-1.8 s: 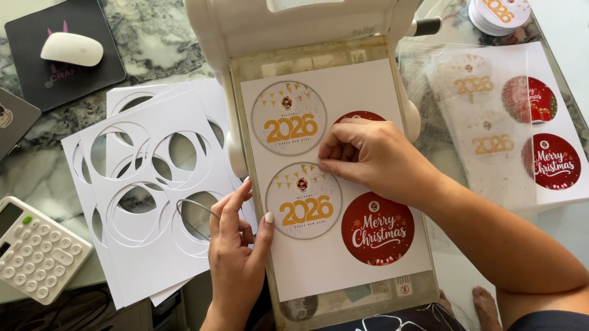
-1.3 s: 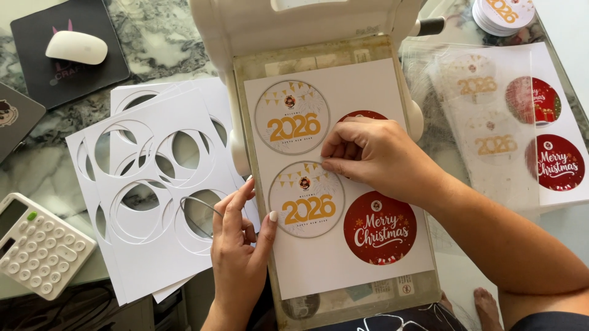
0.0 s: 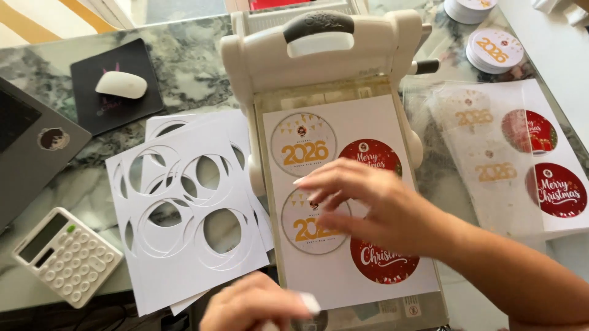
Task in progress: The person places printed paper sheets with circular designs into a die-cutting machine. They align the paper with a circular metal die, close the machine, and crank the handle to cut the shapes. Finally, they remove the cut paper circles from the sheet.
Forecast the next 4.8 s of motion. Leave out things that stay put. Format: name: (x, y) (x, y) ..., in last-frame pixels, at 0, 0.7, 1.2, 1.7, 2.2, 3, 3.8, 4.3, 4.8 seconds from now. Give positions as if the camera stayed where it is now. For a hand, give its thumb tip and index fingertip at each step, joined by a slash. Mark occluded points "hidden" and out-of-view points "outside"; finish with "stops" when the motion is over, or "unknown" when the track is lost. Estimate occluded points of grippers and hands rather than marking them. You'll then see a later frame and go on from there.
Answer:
thin metal ring die: hidden (328, 233) (357, 194) (367, 172) stops
thin metal ring die: hidden (326, 233) (282, 217) (270, 217) (259, 217) (260, 212) stops
left hand: (271, 301)/(301, 292) (278, 235)/(281, 196) (213, 234)/(205, 214) (243, 236)/(252, 231) (291, 195)/(334, 177) (294, 192)/(335, 177) (292, 186)/(334, 176) (298, 186)/(333, 176) (298, 185)/(333, 175)
right hand: (320, 218)/(303, 191) (352, 201)/(352, 192) (384, 164)/(388, 166) (381, 141)/(384, 141) (378, 141)/(383, 141) (383, 142)/(388, 136) stops

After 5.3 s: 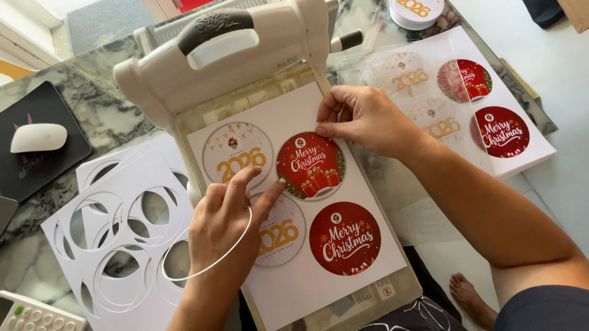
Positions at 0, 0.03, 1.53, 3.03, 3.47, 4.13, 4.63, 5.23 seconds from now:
thin metal ring die: (207, 242) (207, 242) hidden (344, 241) stops
left hand: (235, 208)/(278, 184) (236, 207)/(278, 184) (341, 328)/outside (294, 279)/(312, 270) (280, 280)/(318, 267) (278, 283)/(317, 264) (277, 278)/(317, 265) (281, 274)/(316, 263)
right hand: (316, 132)/(320, 124) (316, 132)/(320, 124) (315, 233)/(291, 217) (358, 212)/(360, 204) stops

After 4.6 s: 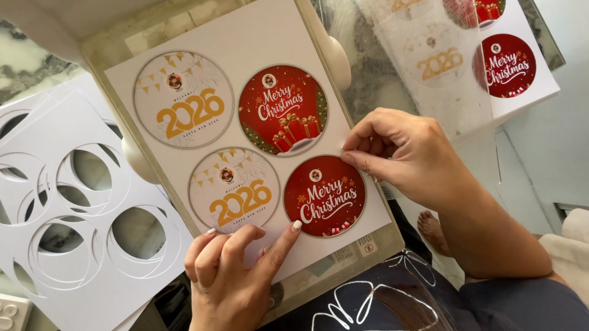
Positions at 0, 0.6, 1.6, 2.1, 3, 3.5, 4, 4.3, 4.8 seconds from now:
scratched translucent cutting plate: (412, 60) (412, 60) (412, 60) (412, 60) (391, 110) (379, 139) (285, 208) (281, 209) (270, 202)
left hand: (247, 244)/(293, 226) (251, 240)/(293, 225) (245, 246)/(287, 228) (194, 269)/(191, 250) (206, 269)/(238, 232) (198, 293)/(231, 239) (189, 323)/(231, 247) (183, 328)/(229, 240) outside/(197, 244)
right hand: (345, 160)/(345, 151) (345, 160)/(346, 150) (347, 160)/(347, 151) (480, 95)/(488, 89) unknown

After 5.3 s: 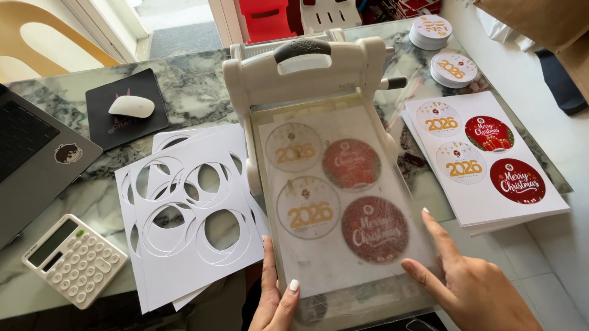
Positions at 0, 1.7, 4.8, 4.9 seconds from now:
thin metal ring die: (294, 147) (293, 127) (277, 112) (277, 105)
thin metal ring die: (308, 208) (302, 183) (284, 159) (285, 148)
thin metal ring die: (352, 165) (345, 142) (325, 120) (325, 111)
thin metal ring die: (375, 230) (363, 203) (341, 177) (341, 167)
scratched translucent cutting plate: (339, 204) (322, 180) (313, 164) (314, 155)
white sheet printed with four holiday circles: (332, 188) (325, 167) (307, 147) (308, 137)
yellowish base cutting platform: (333, 196) (325, 174) (308, 156) (309, 148)
crank handle with dark grip: (395, 84) (395, 84) (415, 21) (393, 6)
left hand: (295, 284)/(269, 238) (347, 236)/(347, 230) (370, 208)/(368, 198) (366, 202)/(367, 189)
right hand: (410, 264)/(426, 211) (387, 227)/(393, 183) (398, 19)/(420, 30) (398, 3)/(389, 4)

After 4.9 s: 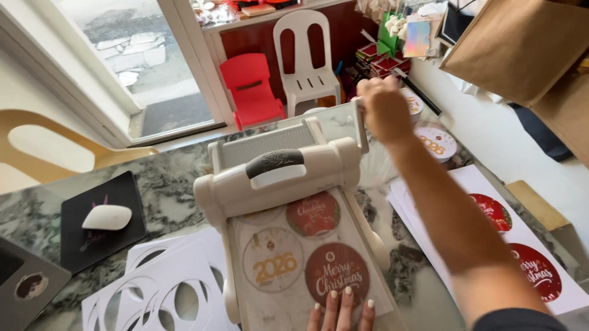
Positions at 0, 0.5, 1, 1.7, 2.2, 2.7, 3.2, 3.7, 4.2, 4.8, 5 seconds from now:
thin metal ring die: (260, 213) hidden hidden hidden hidden hidden hidden hidden hidden (250, 150) (252, 149)
thin metal ring die: (273, 259) (272, 251) (272, 244) (267, 235) (265, 228) (264, 222) (266, 222) (266, 218) (267, 211) hidden hidden
thin metal ring die: (313, 213) (311, 208) (311, 205) (309, 201) (313, 202) hidden hidden hidden hidden (296, 151) (298, 150)
thin metal ring die: (337, 275) (334, 266) (333, 259) (326, 248) (329, 243) (322, 231) (323, 232) (320, 224) (319, 213) (317, 209) (316, 207)
scratched translucent cutting plate: (306, 260) (307, 261) (307, 263) (302, 249) (308, 255) (300, 241) (300, 238) (297, 233) (298, 224) (295, 220) (294, 217)
white sheet printed with four holiday circles: (297, 242) (296, 235) (297, 230) (293, 221) (306, 221) (291, 226) (294, 225) (293, 226) (293, 221) stops
yellowish base cutting platform: (300, 253) (301, 250) (302, 250) (298, 239) (308, 255) (300, 245) (300, 243) (298, 240) (299, 234) (297, 229) (296, 227)
crank handle with dark grip: (368, 101) (394, 135) (374, 154) (359, 138) (396, 129) (393, 193) (401, 140) (402, 183) (369, 152) (364, 112) (379, 179)
left hand: (370, 311)/(369, 299) (357, 322)/(366, 289) outside/(362, 284) (374, 319)/(352, 267) (311, 265)/(317, 226) (283, 167)/(261, 170) (285, 165)/(262, 177) (284, 167)/(256, 184) (284, 166)/(260, 181) stops
right hand: (371, 97)/(364, 99) (381, 131)/(398, 128) (359, 145)/(355, 143) (350, 151)/(342, 127) (414, 136)/(390, 130) (404, 204)/(381, 185) (416, 144)/(396, 155) (405, 192)/(403, 182) (352, 155)/(357, 152) (359, 115)/(359, 111) (373, 182)/(377, 181)

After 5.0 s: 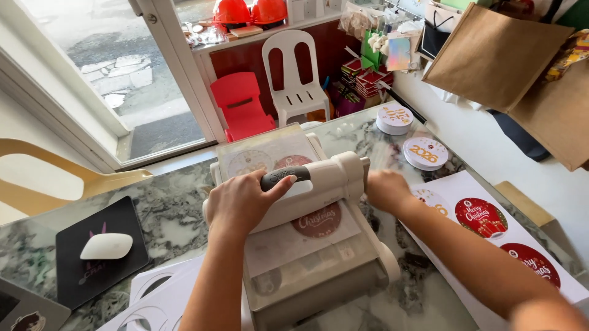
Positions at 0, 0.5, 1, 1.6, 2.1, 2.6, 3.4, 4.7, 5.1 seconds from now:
thin metal ring die: (248, 165) (249, 163) (246, 159) (244, 155) (243, 148) (245, 144) (245, 139) (241, 135) (239, 129)
thin metal ring die: hidden hidden hidden (251, 187) (250, 180) (252, 178) (250, 173) (249, 165) (246, 159)
thin metal ring die: (294, 163) (292, 165) (288, 163) (285, 161) (282, 154) (283, 149) (281, 144) (278, 137) (274, 132)
thin metal ring die: (316, 218) (315, 216) (313, 215) (310, 221) (303, 198) (296, 173) (294, 172) (292, 168) (289, 163)
scratched translucent cutting plate: (294, 230) (293, 230) (283, 227) (268, 175) (266, 163) (266, 161) (267, 157) (264, 151) (262, 146)
white sheet printed with four holiday circles: (290, 232) (291, 233) (269, 173) (268, 173) (266, 167) (267, 162) (267, 159) (264, 152) (262, 146)
yellowish base cutting platform: (297, 239) (296, 241) (288, 238) (268, 176) (266, 167) (267, 164) (267, 161) (264, 155) (262, 149)
crank handle with dark grip: (375, 187) (365, 115) (404, 182) (376, 186) (374, 125) (394, 205) (385, 206) (367, 119) (399, 201)
left hand: (291, 178)/(264, 198) (291, 181)/(265, 193) (211, 146)/(202, 146) (225, 155)/(213, 160) (233, 153)/(216, 156) (244, 151)/(219, 156) (243, 156)/(220, 159) (238, 158)/(217, 161) (236, 158)/(217, 159)
right hand: (369, 190)/(372, 189) (359, 111)/(362, 115) (397, 175)/(411, 181) (373, 188)/(374, 189) (375, 116)/(380, 120) (391, 200)/(390, 200) (386, 205)/(383, 200) (361, 116)/(367, 116) (392, 203)/(395, 198)

